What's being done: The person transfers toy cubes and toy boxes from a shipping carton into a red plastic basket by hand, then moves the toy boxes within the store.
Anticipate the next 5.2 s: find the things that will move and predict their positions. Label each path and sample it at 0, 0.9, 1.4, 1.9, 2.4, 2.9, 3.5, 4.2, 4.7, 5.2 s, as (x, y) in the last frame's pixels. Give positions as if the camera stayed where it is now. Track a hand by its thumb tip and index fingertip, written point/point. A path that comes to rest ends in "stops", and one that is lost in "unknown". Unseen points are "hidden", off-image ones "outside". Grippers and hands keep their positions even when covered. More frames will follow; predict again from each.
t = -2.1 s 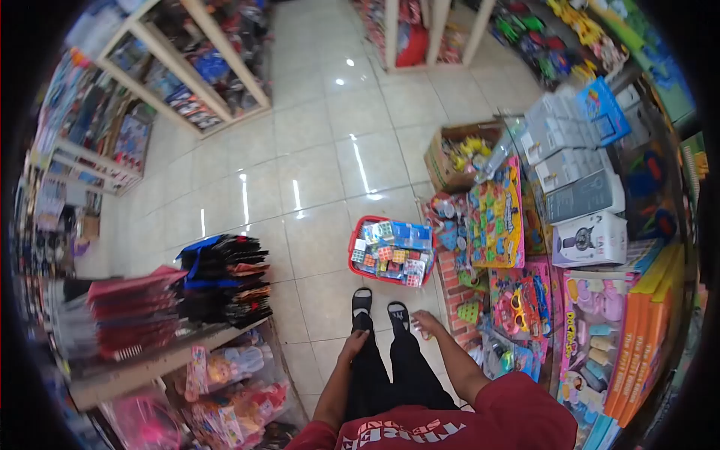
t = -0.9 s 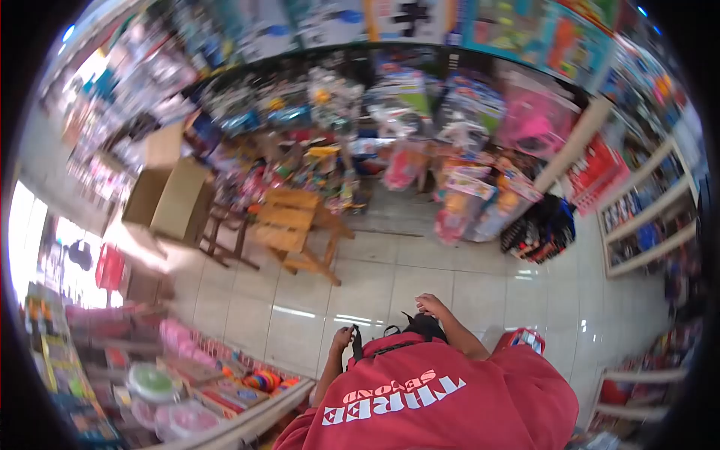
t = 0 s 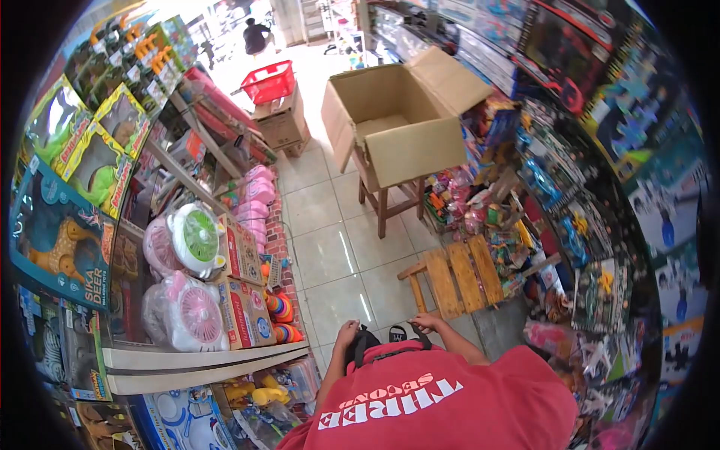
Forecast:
large empty cardboard box: (394, 120) (394, 120) (395, 127) (381, 128) (334, 105) (311, 97) (342, 77) (356, 75) (352, 65) (352, 65)
left hand: (358, 320)/(359, 321) (306, 226)/(306, 230) (352, 114)/(337, 107) (326, 130)/(322, 122) (289, 104)/(282, 98) (272, 88)/(268, 83) (310, 59)/(308, 57) (322, 51)/(317, 55) (313, 120)/(311, 128) (282, 118)/(283, 123)
right hand: (408, 320)/(411, 323) (391, 232)/(394, 236) (459, 149)/(465, 152) (426, 110)/(443, 99) (374, 87)/(387, 79) (329, 80)/(344, 67) (359, 58)/(366, 52) (363, 49)/(376, 40) (361, 110)/(363, 118) (318, 102)/(322, 108)

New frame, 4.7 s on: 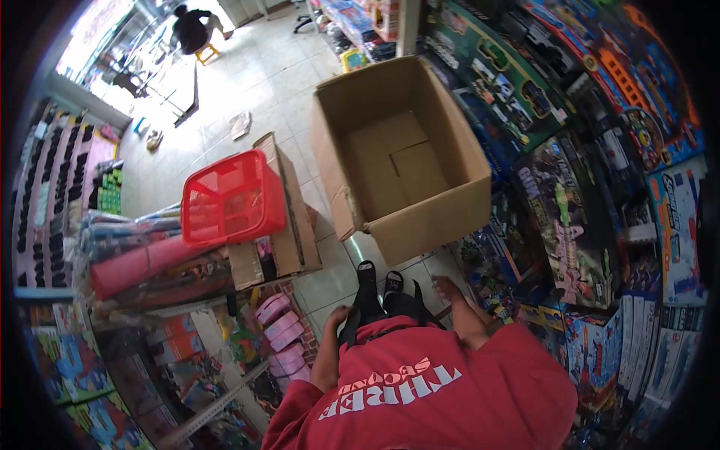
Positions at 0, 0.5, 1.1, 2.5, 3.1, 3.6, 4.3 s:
empty red plastic basket: (233, 199) (233, 199) (231, 201) (446, 362) (494, 439) outside outside
left hand: (354, 305)/(350, 308) (297, 306)/(301, 309) (187, 235)/(186, 236) (330, 359)/(349, 332) (478, 421)/(497, 412) (512, 433)/(520, 428) outside/(519, 449)
right hand: (431, 275)/(431, 279) (353, 265)/(359, 265) (260, 215)/(273, 204) outside outside outside outside

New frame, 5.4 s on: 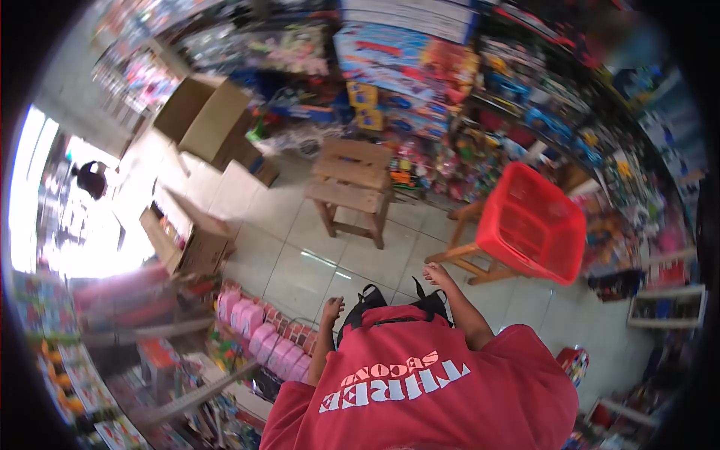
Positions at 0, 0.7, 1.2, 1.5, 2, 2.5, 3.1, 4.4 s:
long printed shipping carton: (187, 236) (187, 236) (187, 236) (187, 236) (187, 236) (183, 227) (155, 227) (205, 245)
left hand: (342, 296)/(341, 299) (303, 315)/(307, 319) (229, 274)/(234, 277) (213, 287)/(217, 291) (158, 264)/(166, 265) (166, 252)/(174, 247) (136, 259)/(145, 251) (180, 307)/(189, 291)
right hand: (422, 266)/(423, 268) (315, 242)/(322, 243) (235, 225)/(242, 225) (217, 227)/(225, 227) (182, 204)/(189, 207) (172, 203)/(174, 211) (140, 199)/(146, 206) (191, 206)/(197, 214)

